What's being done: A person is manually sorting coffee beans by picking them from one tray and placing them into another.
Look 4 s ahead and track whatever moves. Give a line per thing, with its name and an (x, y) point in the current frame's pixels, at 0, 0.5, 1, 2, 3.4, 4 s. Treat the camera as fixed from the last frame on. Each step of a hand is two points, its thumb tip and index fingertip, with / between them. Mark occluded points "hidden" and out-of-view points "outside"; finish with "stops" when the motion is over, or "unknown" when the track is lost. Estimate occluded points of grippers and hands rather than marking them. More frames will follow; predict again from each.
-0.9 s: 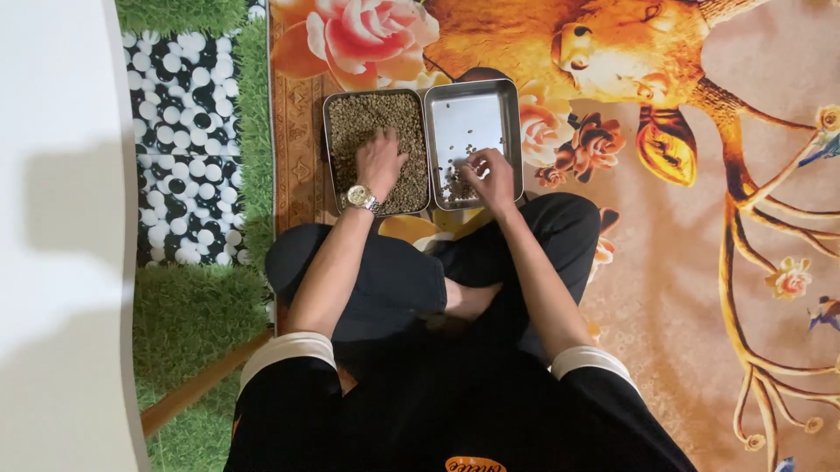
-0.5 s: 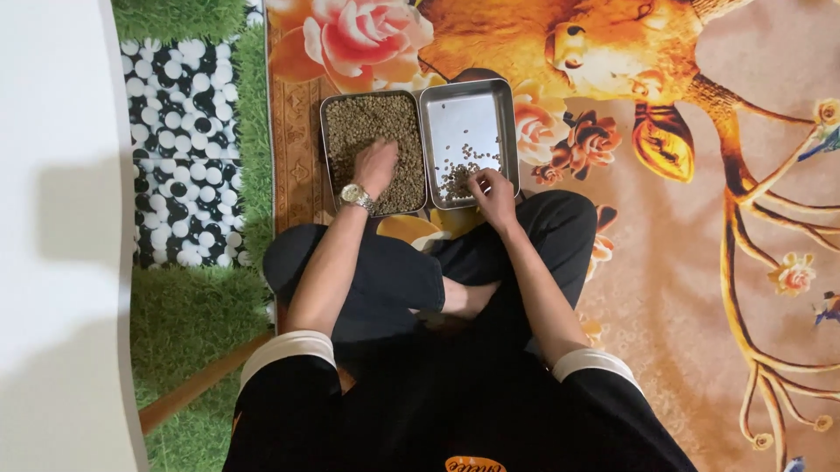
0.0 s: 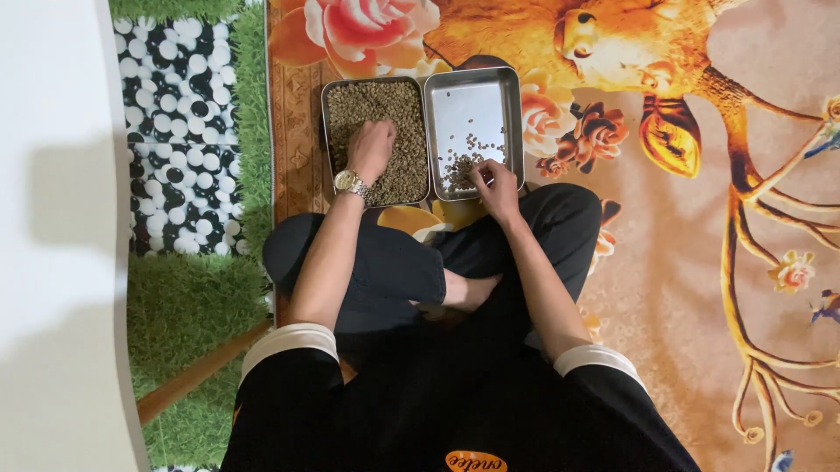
left hand: (389, 135)/(386, 145) (400, 141)/(397, 123) (412, 146)/(423, 119) (415, 152)/(423, 125) (389, 122)/(386, 129) (389, 131)/(388, 109)
right hand: (473, 174)/(475, 173) (469, 174)/(470, 175) (420, 141)/(425, 145) (414, 147)/(418, 153) (466, 172)/(471, 171) (465, 172)/(470, 172)

